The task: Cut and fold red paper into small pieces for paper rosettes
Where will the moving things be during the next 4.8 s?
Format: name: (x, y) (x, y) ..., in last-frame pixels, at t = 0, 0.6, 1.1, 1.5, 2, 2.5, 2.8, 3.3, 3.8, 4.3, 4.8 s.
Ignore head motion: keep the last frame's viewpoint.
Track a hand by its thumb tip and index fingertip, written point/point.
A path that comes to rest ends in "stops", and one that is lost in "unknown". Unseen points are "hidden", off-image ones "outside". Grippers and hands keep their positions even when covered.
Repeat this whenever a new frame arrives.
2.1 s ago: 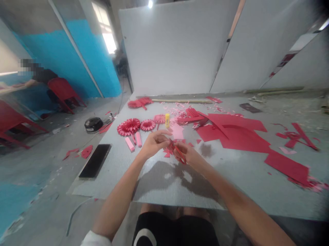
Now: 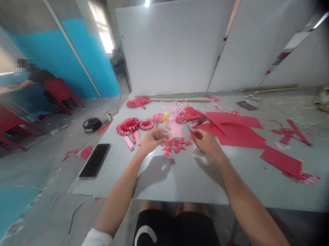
red-handled scissors: (194, 136) (190, 149) (192, 149) (195, 150) (199, 152) stops
small red paper circle: (167, 138) (163, 150) (159, 155) stops
pink accordion-folded paper strip: (137, 138) (137, 138) (138, 138) (148, 141) (150, 141) (171, 145) (172, 146) (171, 145) (173, 152) (170, 174) (172, 179)
left hand: (168, 140)/(167, 133) (160, 151)/(163, 153) (139, 139)/(138, 141) (143, 141)/(143, 142) (148, 141)/(148, 143) (166, 144)/(166, 140) (167, 143)/(167, 141) (165, 142)/(165, 140) (173, 155)/(172, 146) (169, 170)/(167, 161) (173, 181)/(170, 169)
right hand: (189, 135)/(191, 136) (189, 155)/(191, 154) (192, 151)/(191, 148) (182, 146)/(181, 145) (178, 145)/(176, 146) (172, 145)/(170, 143) (172, 144)/(171, 144) (173, 143)/(174, 142) (171, 149)/(169, 147) (170, 166)/(168, 158) (172, 171)/(170, 167)

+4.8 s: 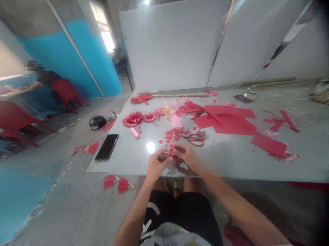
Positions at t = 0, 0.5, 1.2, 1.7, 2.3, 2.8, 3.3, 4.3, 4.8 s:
yellow glue stick: (167, 113) (167, 113) (167, 113) (167, 113) (167, 113) (167, 113) (167, 112) (173, 122) (171, 126)
yellow glue stick cap: (167, 108) (167, 108) (167, 108) (167, 108) (167, 108) (167, 108) (169, 108) (176, 119) (178, 122)
left hand: (173, 159)/(171, 151) (173, 159)/(171, 151) (174, 154)/(171, 146) (168, 151)/(170, 152) (165, 154)/(169, 151) (168, 160)/(171, 160) (169, 163)/(172, 161) (172, 123)/(175, 124) (172, 128)/(171, 126)
right hand: (172, 151)/(170, 149) (172, 151)/(170, 150) (175, 144)/(173, 146) (174, 148)/(174, 143) (172, 150)/(171, 146) (170, 139)/(170, 138) (168, 112)/(168, 110) (177, 114)/(179, 118) (179, 114)/(178, 123)

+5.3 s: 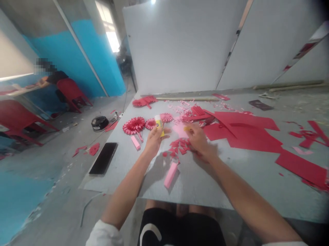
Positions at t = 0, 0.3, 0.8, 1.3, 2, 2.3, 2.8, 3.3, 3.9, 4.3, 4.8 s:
pink accordion-folded paper strip: (171, 175) (171, 175) (171, 175) (171, 175) (171, 175) (171, 176) (176, 173) (180, 176) (178, 179) stops
yellow glue stick: (160, 126) (163, 128) (165, 131) (167, 133) (169, 133) (185, 124) (201, 147) (192, 156) (182, 170) (187, 170) (183, 173)
yellow glue stick cap: (187, 128) hidden hidden hidden hidden (173, 138) stops
left hand: (162, 128)/(164, 130) (164, 130)/(163, 129) (168, 133)/(165, 132) (170, 135)/(168, 134) (172, 136)/(169, 135) (169, 164)/(173, 160) (178, 188)/(182, 181) (180, 193)/(184, 184) (179, 193)/(181, 184) stops
right hand: (188, 129)/(186, 124) (174, 137)/(173, 135) (173, 139)/(173, 131) (175, 135)/(172, 137) (178, 135)/(175, 139) (194, 123)/(192, 128) (209, 138)/(205, 142) (195, 147)/(193, 152) (178, 174)/(180, 172) (183, 172)/(184, 170) (179, 177)/(180, 175)

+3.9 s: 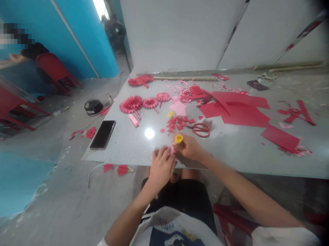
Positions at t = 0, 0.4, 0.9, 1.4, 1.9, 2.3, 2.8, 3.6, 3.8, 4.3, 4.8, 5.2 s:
small red paper circle: (162, 131) (162, 131) (162, 131) (162, 131) (162, 131) (162, 131) (162, 131) (162, 131) (162, 131) (162, 131) (166, 131) (175, 147)
yellow glue stick: (178, 141) (182, 141) (179, 143) (182, 138) (183, 135) (181, 141) (200, 133) (195, 130) (192, 129) stops
left hand: (174, 160)/(176, 153) (174, 160)/(176, 153) (174, 161)/(176, 152) (174, 161)/(177, 153) (174, 161)/(177, 154) (174, 161)/(178, 153) (174, 161)/(177, 154) (170, 160)/(175, 155) (163, 159)/(171, 155) stops
right hand: (174, 144)/(176, 143) (179, 142)/(180, 141) (175, 147)/(176, 145) (178, 140)/(179, 140) (177, 138)/(180, 138) (176, 145)/(177, 144) (204, 125)/(203, 128) (190, 132)/(193, 128) (191, 133)/(196, 127) (164, 130)/(165, 128) (167, 131)/(166, 133) (174, 145)/(176, 145)

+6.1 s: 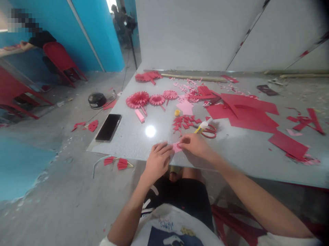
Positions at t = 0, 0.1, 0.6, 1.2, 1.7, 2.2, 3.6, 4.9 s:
small red paper circle: (179, 145) (179, 145) (179, 145) (178, 146) (178, 146) (179, 145) (173, 144) (155, 111)
pink accordion-folded paper strip: (176, 148) (176, 147) (177, 148) (176, 148) (176, 148) (177, 148) (169, 151) (159, 114)
left hand: (168, 156)/(176, 153) (168, 156)/(176, 153) (168, 156)/(176, 152) (168, 156)/(176, 153) (168, 156)/(176, 153) (168, 156)/(176, 152) (161, 159)/(170, 153) (176, 125)/(181, 125)
right hand: (179, 145)/(181, 146) (179, 145)/(181, 146) (182, 140)/(183, 142) (178, 145)/(183, 141) (179, 147)/(181, 141) (178, 144)/(181, 138) (199, 150)/(195, 149) (195, 130)/(198, 127)

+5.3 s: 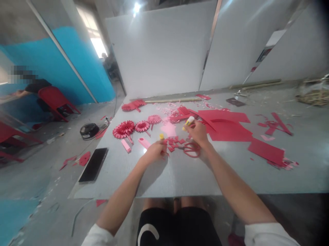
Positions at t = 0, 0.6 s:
left hand: (164, 153)/(165, 155) (169, 122)/(171, 123)

